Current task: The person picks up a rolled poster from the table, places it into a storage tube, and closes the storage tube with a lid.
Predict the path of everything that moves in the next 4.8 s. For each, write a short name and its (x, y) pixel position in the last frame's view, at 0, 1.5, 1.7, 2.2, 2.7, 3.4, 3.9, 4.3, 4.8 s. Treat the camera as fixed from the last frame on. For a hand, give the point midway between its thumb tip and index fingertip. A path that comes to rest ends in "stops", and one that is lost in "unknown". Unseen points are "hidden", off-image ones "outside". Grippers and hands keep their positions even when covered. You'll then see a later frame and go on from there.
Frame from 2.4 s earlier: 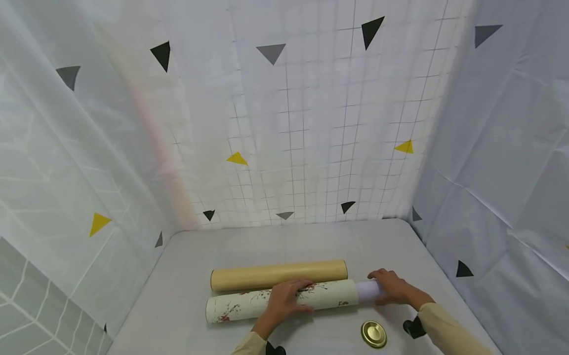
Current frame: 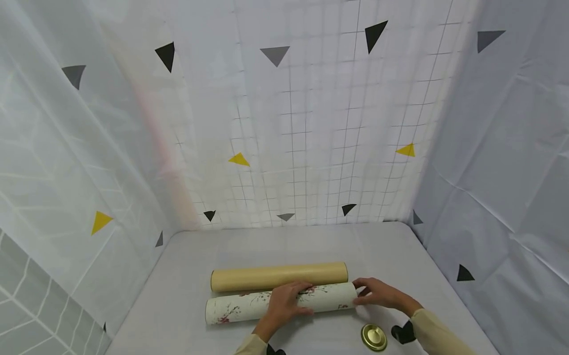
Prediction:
round gold lid: (374, 337) (373, 337) (371, 329) (369, 320) (367, 312) (366, 298) (365, 300) (366, 293) (364, 293)
right hand: (357, 295) (373, 320) (374, 317) (373, 313) (372, 312) (367, 299) (367, 296) (367, 291) (362, 289)

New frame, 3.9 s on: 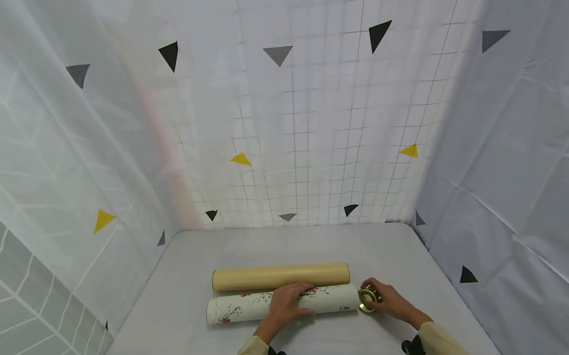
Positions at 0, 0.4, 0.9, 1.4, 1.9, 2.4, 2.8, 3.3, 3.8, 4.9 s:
right hand: (369, 297) (369, 292) (364, 290) (363, 281) (360, 280) (360, 281) (359, 277) (355, 279) stops

